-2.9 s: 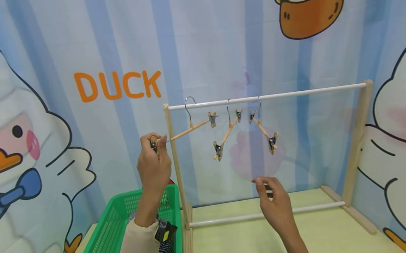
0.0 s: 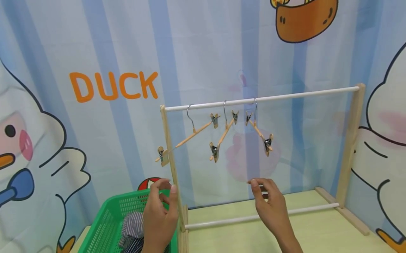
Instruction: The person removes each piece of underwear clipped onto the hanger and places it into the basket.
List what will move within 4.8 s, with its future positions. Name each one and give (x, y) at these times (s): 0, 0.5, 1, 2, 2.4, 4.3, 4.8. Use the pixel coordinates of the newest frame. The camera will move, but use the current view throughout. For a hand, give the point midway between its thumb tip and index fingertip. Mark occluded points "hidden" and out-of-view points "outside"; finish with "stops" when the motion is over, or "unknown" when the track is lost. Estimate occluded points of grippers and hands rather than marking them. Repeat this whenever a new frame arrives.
left hand: (175, 177) (178, 180) (195, 190) (222, 224) (225, 237) unknown

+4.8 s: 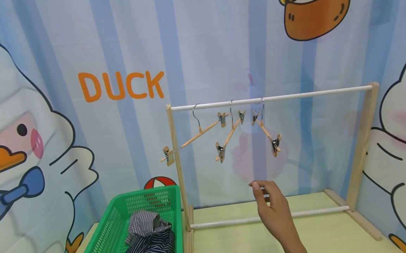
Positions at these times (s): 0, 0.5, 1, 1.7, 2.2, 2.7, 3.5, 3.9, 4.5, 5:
grey striped underwear with orange trim: hidden (239, 250) (241, 241) (224, 230) (225, 227) (224, 223) (226, 225) (229, 222) (227, 220) (223, 222)
right hand: (247, 179) (244, 181) (239, 183) (232, 187) (227, 191) (223, 195) (220, 205) (227, 201) (223, 203) (219, 212)

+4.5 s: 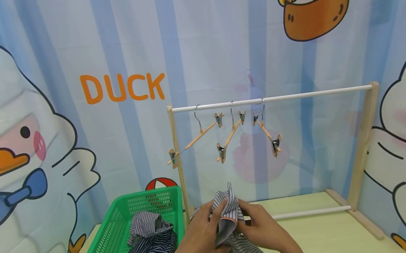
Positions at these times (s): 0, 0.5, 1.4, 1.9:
grey striped underwear with orange trim: (229, 221) (225, 222) (196, 222) (182, 219)
left hand: (227, 215) (217, 215) (185, 205) (171, 201)
right hand: (225, 203) (220, 212) (221, 207) (223, 206)

